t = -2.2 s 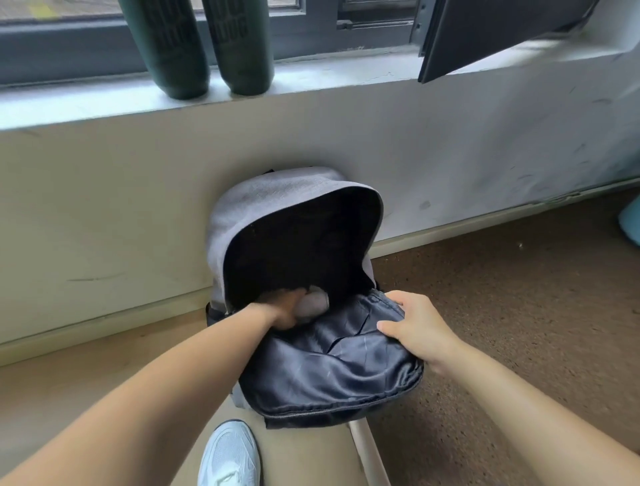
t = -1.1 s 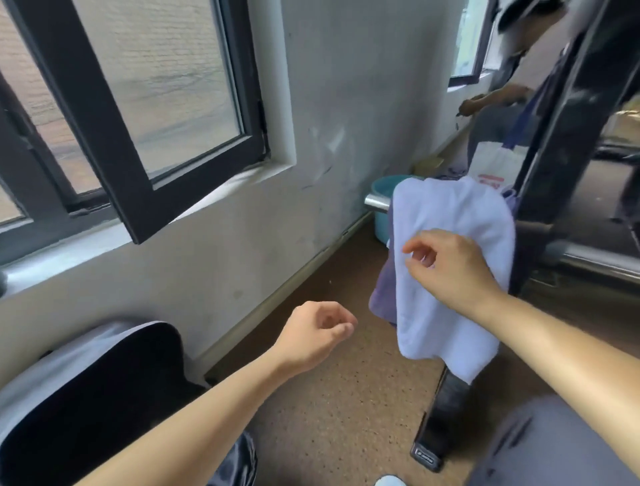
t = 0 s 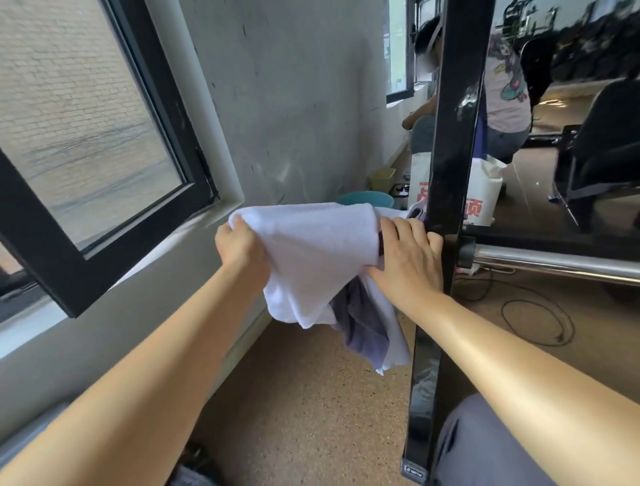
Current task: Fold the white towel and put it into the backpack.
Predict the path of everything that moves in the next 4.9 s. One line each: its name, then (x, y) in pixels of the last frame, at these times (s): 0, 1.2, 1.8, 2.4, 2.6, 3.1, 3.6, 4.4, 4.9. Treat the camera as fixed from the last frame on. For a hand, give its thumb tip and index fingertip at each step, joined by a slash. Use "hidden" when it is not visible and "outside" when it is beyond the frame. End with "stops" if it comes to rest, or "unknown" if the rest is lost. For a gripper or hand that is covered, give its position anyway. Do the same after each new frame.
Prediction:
white towel: (310, 256) (242, 270) (185, 383) outside outside (143, 434) (176, 411) (153, 435) (148, 434)
left hand: (237, 222)/(247, 221) (173, 246)/(180, 255) (156, 290)/(180, 307) (85, 448)/(52, 460) (76, 462)/(55, 465) outside/(94, 480) outside/(95, 483) (16, 465)/outside (65, 410)/(62, 433)
right hand: (368, 261)/(384, 222) (361, 262)/(383, 213) (269, 303)/(272, 261) (118, 454)/(132, 449) (144, 454)/(146, 445) (156, 368)/(164, 372) (172, 332)/(186, 338) (217, 349)/(240, 342) (142, 357)/(151, 369)

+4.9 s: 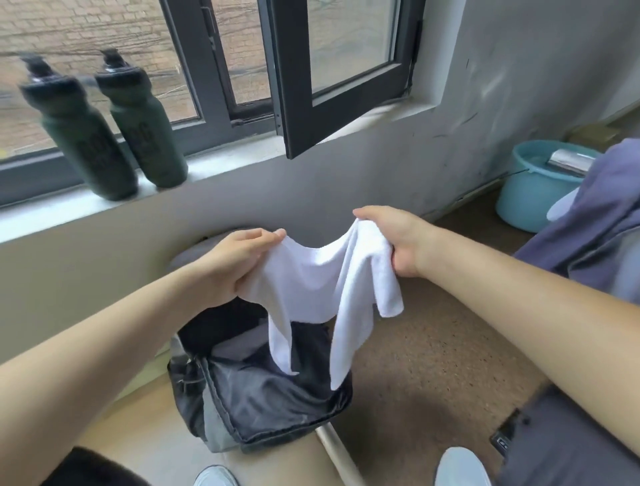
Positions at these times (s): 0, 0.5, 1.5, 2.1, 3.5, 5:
white towel: (322, 283) (324, 309) (315, 320) (320, 319) (389, 249) (349, 254)
left hand: (288, 231)/(281, 247) (313, 236)/(310, 245) (299, 225)/(313, 235) (302, 239)/(314, 232) (373, 250)/(345, 227) (281, 225)/(278, 232)
right hand: (349, 216)/(348, 231) (312, 242)/(309, 239) (318, 261)/(301, 225) (325, 238)/(328, 232) (385, 158)/(398, 165) (433, 183)/(435, 188)

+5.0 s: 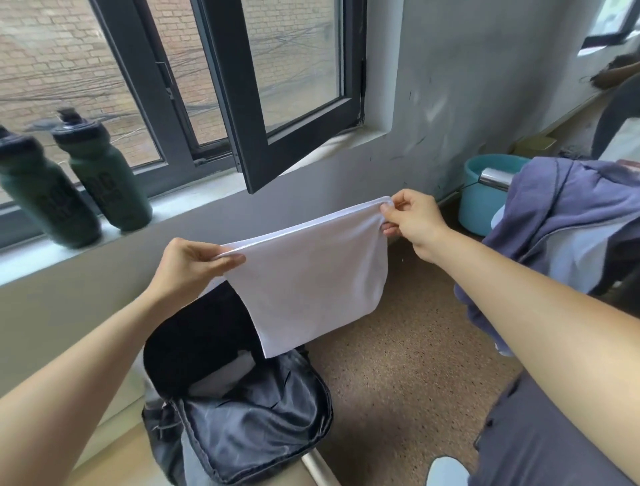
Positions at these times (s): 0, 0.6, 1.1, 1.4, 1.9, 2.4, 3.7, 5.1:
white towel: (312, 279) (298, 277) (292, 323) (285, 316) (313, 313) (325, 269) (345, 253) (349, 239)
left hand: (243, 258)/(241, 265) (223, 231)/(217, 245) (287, 247)/(282, 261) (290, 247)/(286, 260) (305, 292)/(302, 274) (285, 330)/(290, 327) (314, 314)/(305, 306) (357, 290)/(334, 276)
right hand: (383, 206)/(386, 210) (350, 207)/(359, 223) (288, 252)/(292, 258) (296, 263)/(295, 249) (308, 238)/(309, 241) (344, 201)/(344, 204) (370, 183)/(365, 183) (363, 161)/(367, 162)

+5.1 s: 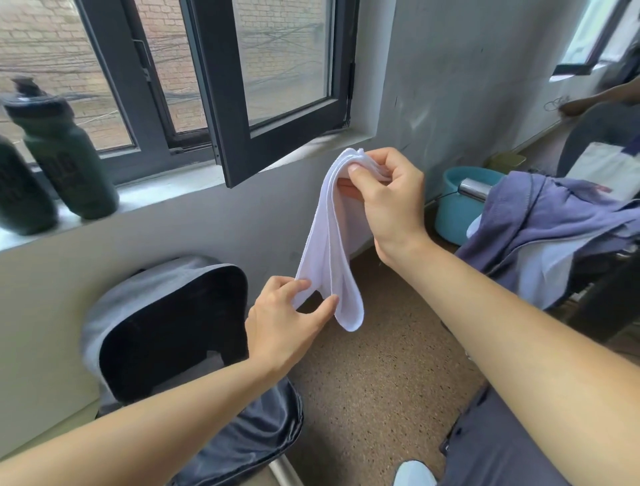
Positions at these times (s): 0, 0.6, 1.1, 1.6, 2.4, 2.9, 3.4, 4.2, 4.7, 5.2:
white towel: (330, 240) (343, 244) (294, 253) (303, 267) (288, 266) (286, 283) (292, 257) (289, 278) (287, 247) (275, 241)
left hand: (336, 293)/(312, 278) (275, 282)/(283, 282) (202, 255)/(205, 250) (269, 285)/(273, 284) (219, 236)/(227, 251) (274, 231)/(285, 248) (250, 228)/(251, 217) (270, 284)/(268, 261) (258, 275)/(264, 233) (226, 254)/(229, 232)
right hand: (348, 161)/(353, 163) (393, 171)/(392, 173) (367, 186)/(377, 201) (351, 198)/(347, 198) (353, 213)/(359, 225) (277, 219)/(284, 239) (298, 216)/(295, 214) (302, 263)/(296, 259) (307, 240)/(302, 226) (314, 227)/(296, 217)

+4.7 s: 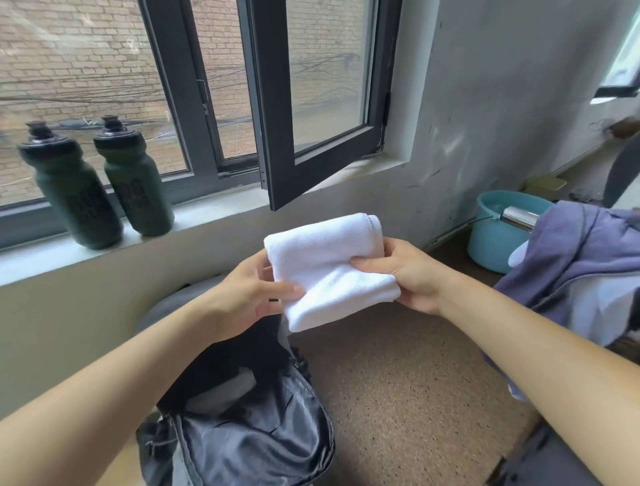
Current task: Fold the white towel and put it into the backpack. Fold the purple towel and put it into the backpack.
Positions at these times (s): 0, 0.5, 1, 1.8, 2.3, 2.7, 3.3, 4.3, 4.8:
white towel: (330, 271) (321, 265) (296, 341) (240, 360) (242, 386) (244, 391) (252, 400) hidden hidden
purple towel: (565, 251) (565, 251) (565, 251) (565, 251) (565, 251) (565, 251) (565, 251) (565, 251) (565, 274)
gray and black backpack: (232, 391) (232, 391) (232, 391) (232, 391) (221, 382) (223, 391) (232, 397) (287, 381) (287, 381)
left hand: (304, 297)/(309, 256) (275, 275)/(280, 255) (307, 330)/(312, 328) (227, 369)/(227, 345) (235, 395)/(226, 374) (235, 416)/(234, 377) (251, 404)/(257, 393) (509, 309)/(509, 298) (502, 221)/(515, 233)
right hand: (351, 265)/(344, 250) (359, 252)/(344, 243) (350, 308)/(330, 324) (294, 401)/(314, 365) (287, 408)/(286, 405) (297, 422)/(295, 415) (303, 446)/(310, 432) (596, 284)/(592, 268) (613, 284)/(637, 231)

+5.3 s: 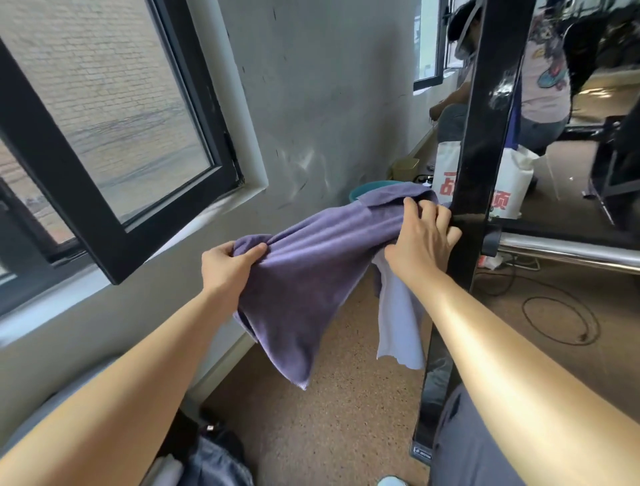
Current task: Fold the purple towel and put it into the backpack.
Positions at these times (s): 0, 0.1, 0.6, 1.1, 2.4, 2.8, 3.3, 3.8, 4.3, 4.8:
purple towel: (310, 271) (296, 276) (243, 320) (247, 352) (175, 434) (180, 432) (179, 415) (195, 384) (202, 379) (212, 373)
light blue towel: (399, 311) (399, 311) (387, 286) (347, 303) (154, 464) stops
left hand: (266, 244)/(262, 248) (236, 244)/(236, 251) (201, 259)/(208, 256) (220, 279)/(224, 278) (123, 376)/(118, 371) (137, 361)/(132, 371) (81, 375)/(101, 343) (50, 388)/(60, 390) (32, 416)/(44, 413) (102, 364)/(105, 359)
right hand: (392, 244)/(409, 201) (393, 246)/(410, 201) (388, 240)/(403, 216) (343, 251)/(353, 208) (199, 365)/(216, 368) (166, 406)/(160, 382) (194, 371)/(180, 381) (213, 307)/(239, 313) (238, 297)/(268, 302) (208, 305)/(207, 314)

